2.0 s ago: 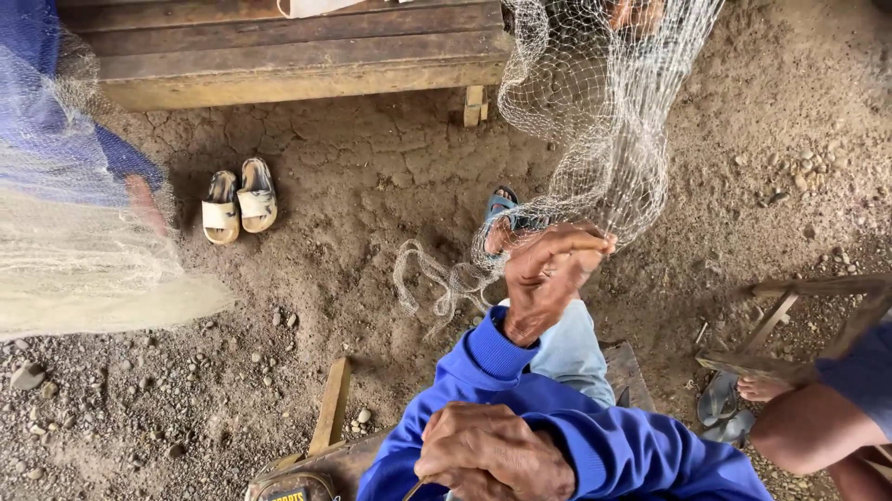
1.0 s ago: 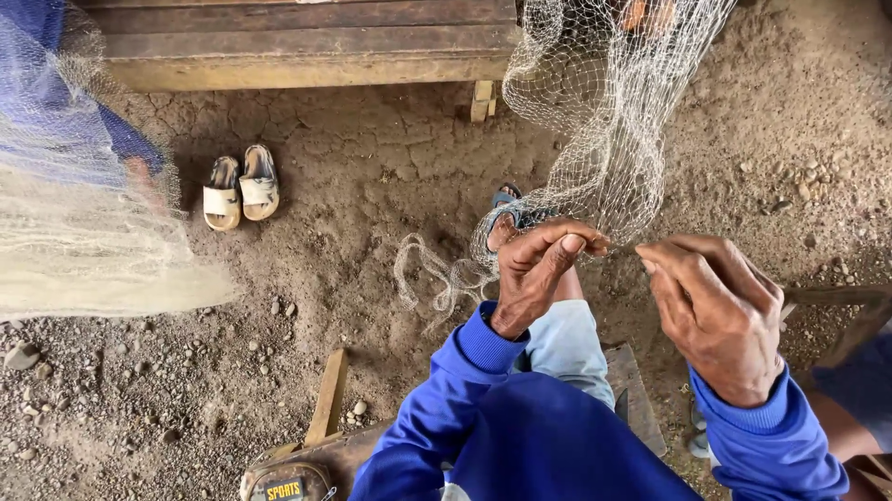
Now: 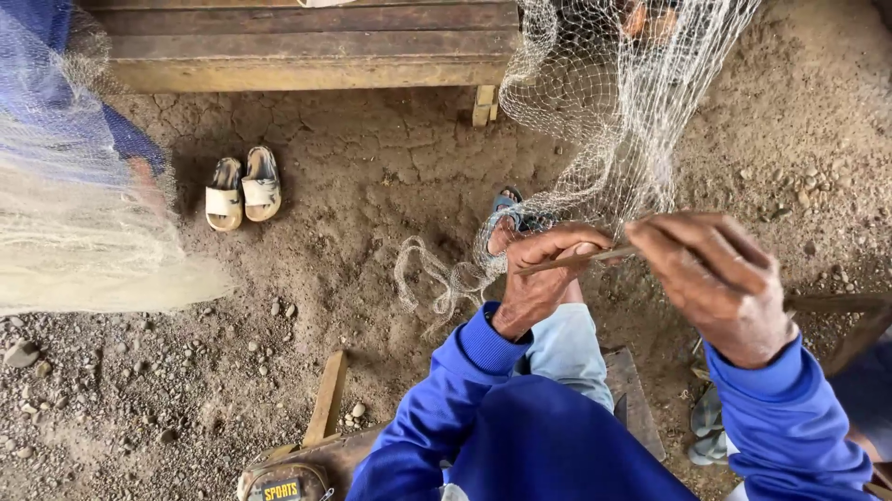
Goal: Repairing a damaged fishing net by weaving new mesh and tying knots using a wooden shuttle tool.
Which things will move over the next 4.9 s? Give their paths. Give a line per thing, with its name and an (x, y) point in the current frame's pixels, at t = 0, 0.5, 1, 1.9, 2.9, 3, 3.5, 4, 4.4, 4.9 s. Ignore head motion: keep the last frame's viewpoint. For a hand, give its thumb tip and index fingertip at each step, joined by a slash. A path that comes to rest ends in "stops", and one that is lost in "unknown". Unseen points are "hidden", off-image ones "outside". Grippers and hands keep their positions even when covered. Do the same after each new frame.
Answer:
wooden netting shuttle: (613, 255) (599, 260) (512, 344) (486, 353) (626, 132) (638, 114) (609, 229) (608, 233) (741, 291) (664, 385)
white open-mesh fishing net: (624, 125) (630, 122) (631, 124) (617, 128) (613, 113) (594, 116) (587, 122) (604, 123) (597, 112) (606, 121)
left hand: (583, 257)/(606, 242) (570, 264)/(600, 252) (595, 245)/(608, 244) (588, 246)/(584, 237) (568, 233)/(571, 233) (558, 226)/(566, 229) (549, 230)/(564, 231) (580, 244)/(583, 238) (575, 231)/(581, 218) (586, 237)/(588, 231)
right hand: (643, 227)/(636, 226) (537, 343)/(522, 326) (454, 450)/(450, 429) (394, 496)/(355, 459) (526, 213)/(447, 201) (623, 134)/(638, 99) (613, 232)/(616, 225) (598, 239)/(594, 217) (836, 348)/(780, 296) (696, 449)/(662, 446)

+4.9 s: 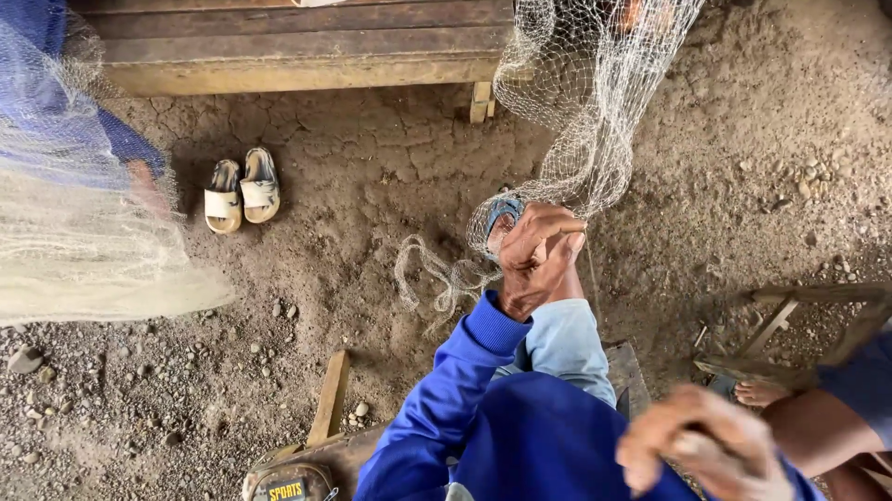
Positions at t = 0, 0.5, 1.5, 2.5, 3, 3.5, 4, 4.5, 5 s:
wooden netting shuttle: (656, 383) (580, 478) hidden hidden (656, 161) (652, 146) (647, 146) (633, 159) (586, 205)
left hand: (579, 235)/(581, 229) (574, 249)/(578, 243) (536, 243)/(554, 243) (565, 241)/(572, 240) (551, 238)/(559, 243) (542, 237)/(550, 244) (540, 236)/(549, 243) (543, 237)/(551, 242) (547, 239)/(553, 235)
right hand: (689, 446)/(655, 443) (584, 446)/(564, 454) (656, 194)/(662, 178) (580, 243)/(576, 235) (626, 223)/(599, 227) (614, 204)/(590, 207) (611, 201)/(582, 198) (595, 213)/(582, 194) (581, 243)/(550, 237)

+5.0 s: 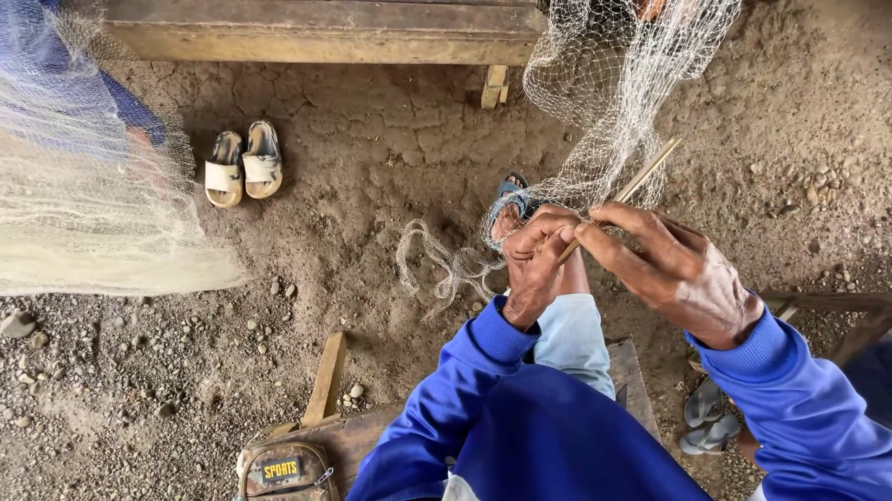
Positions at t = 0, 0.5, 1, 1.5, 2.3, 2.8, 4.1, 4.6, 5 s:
wooden netting shuttle: (622, 198) (568, 334) hidden hidden (544, 399) (561, 384) (650, 308) (701, 332) (744, 347)
white open-mesh fishing net: (624, 114) (628, 112) (633, 114) (649, 118) (646, 127) (664, 132) (710, 121) (778, 142) (804, 150)
left hand: (571, 231)/(578, 227) (571, 235)/(582, 238) (594, 247)/(591, 238) (599, 250)/(596, 243) (595, 255)/(595, 248) (609, 256)/(602, 251) (646, 227)/(644, 233) (660, 184)/(716, 201) (628, 164)/(636, 154)
right hand: (612, 237)/(581, 230) (555, 420)/(551, 407) (801, 369)/(714, 352) (613, 394)/(594, 383) (558, 408)/(546, 402) (558, 367)/(550, 366) (686, 251)/(669, 247) (701, 304)/(700, 306) (743, 320)/(730, 314)

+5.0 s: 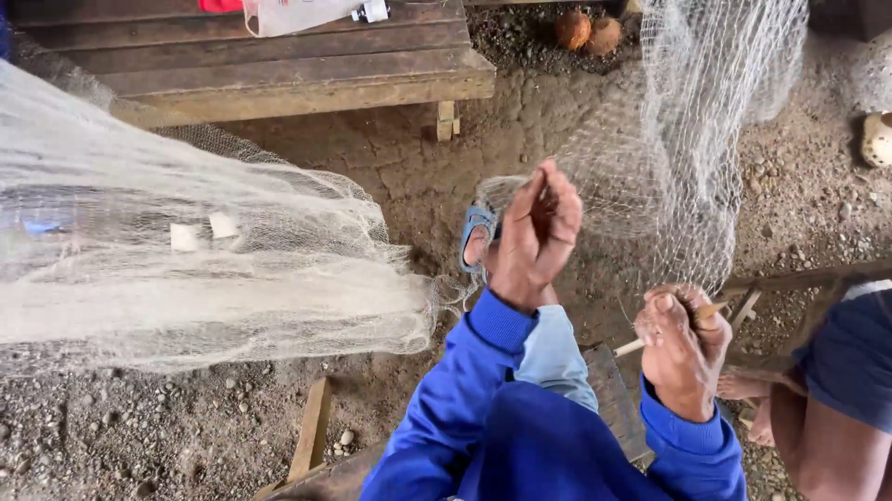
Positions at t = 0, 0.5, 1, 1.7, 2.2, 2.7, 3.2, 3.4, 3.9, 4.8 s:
wooden netting shuttle: (669, 330) (636, 297) (657, 297) hidden hidden (489, 248) (535, 269) (556, 279) (589, 241) (657, 326)
white open-mesh fishing net: (683, 146) (640, 133) (649, 130) (603, 121) (581, 115) (582, 115) (578, 110) (574, 109) (582, 117) (541, 135)
left hand: (541, 177)/(546, 167) (507, 191)/(545, 203) (569, 244)/(603, 225) (554, 233)/(576, 224) (538, 236)/(550, 237) (538, 239)/(554, 235) (511, 246)/(527, 254) (493, 235)/(511, 246) (503, 229)/(522, 242) (499, 232)/(505, 237)
right hand: (663, 304)/(653, 301) (625, 265)/(616, 274) (652, 265)/(641, 262) (589, 202)/(562, 186) (538, 213)/(514, 195) (545, 236)/(545, 219) (535, 243)/(543, 240) (549, 235)/(536, 236) (582, 218)/(570, 214) (740, 304)/(659, 290)

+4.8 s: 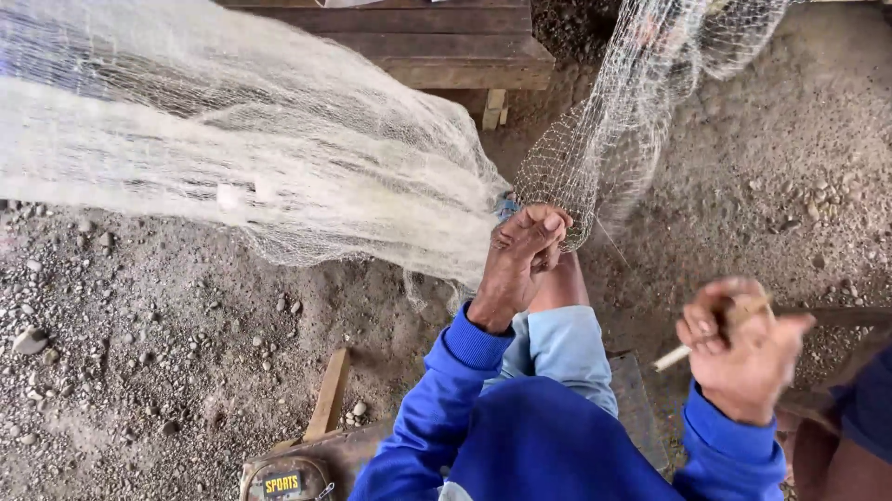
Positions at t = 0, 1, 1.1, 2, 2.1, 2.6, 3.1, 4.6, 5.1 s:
wooden netting shuttle: (711, 331) (585, 332) (584, 331) (574, 270) (590, 253) (648, 279) (602, 238) (590, 231) (584, 218)
white open-mesh fishing net: (613, 125) (597, 143) (598, 139) (602, 137) (602, 138) (579, 132) (572, 133) (541, 137) (543, 134)
left hand: (555, 220)/(561, 225) (561, 230)/(574, 227) (566, 227)/(580, 225) (581, 241)/(586, 233) (572, 244)/(579, 240) (535, 242)/(550, 242) (536, 238)/(547, 240) (521, 240)/(527, 240) (527, 244)/(531, 242)
right hand: (808, 318)/(717, 295) (580, 294)/(582, 288) (579, 289)/(579, 284) (612, 235)/(609, 236) (640, 218)/(633, 218) (714, 312)/(652, 277) (582, 246)/(579, 241) (584, 236)/(581, 227) (572, 222)/(570, 219)

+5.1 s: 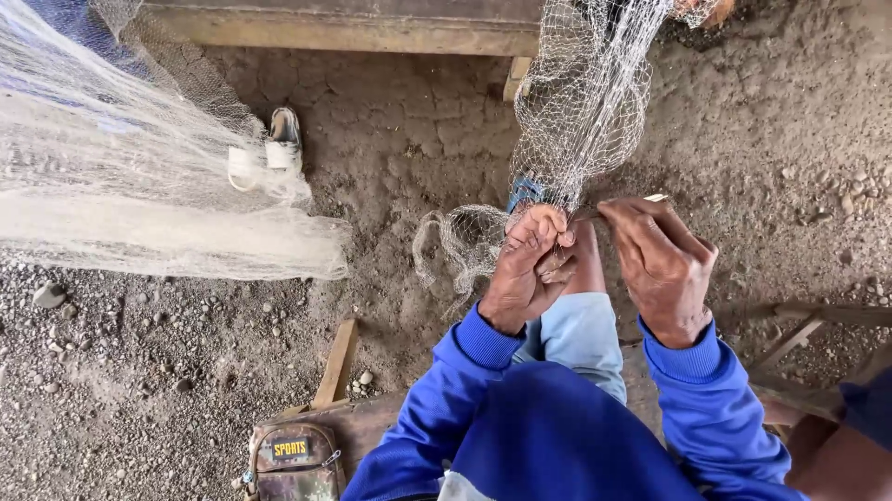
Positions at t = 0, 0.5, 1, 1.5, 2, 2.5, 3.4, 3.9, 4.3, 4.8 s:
wooden netting shuttle: (620, 209) (631, 202) (618, 257) (777, 246) (662, 278) hidden hidden hidden hidden (715, 274)
left hand: (553, 231)/(558, 229) (554, 228)/(560, 229) (548, 226)/(554, 225) (545, 228)/(554, 229) (546, 229)/(552, 224) (542, 227)/(555, 223) (532, 221)/(540, 223) (536, 222)/(544, 220) stops
right hand: (606, 212)/(605, 208) (614, 205)/(611, 200) (715, 283)/(629, 264) (818, 244)/(804, 224) (619, 270)/(609, 252) (655, 251)/(648, 245) (661, 252)/(654, 251) (647, 288)/(638, 279) (659, 298)/(646, 287) (684, 269)/(671, 260)

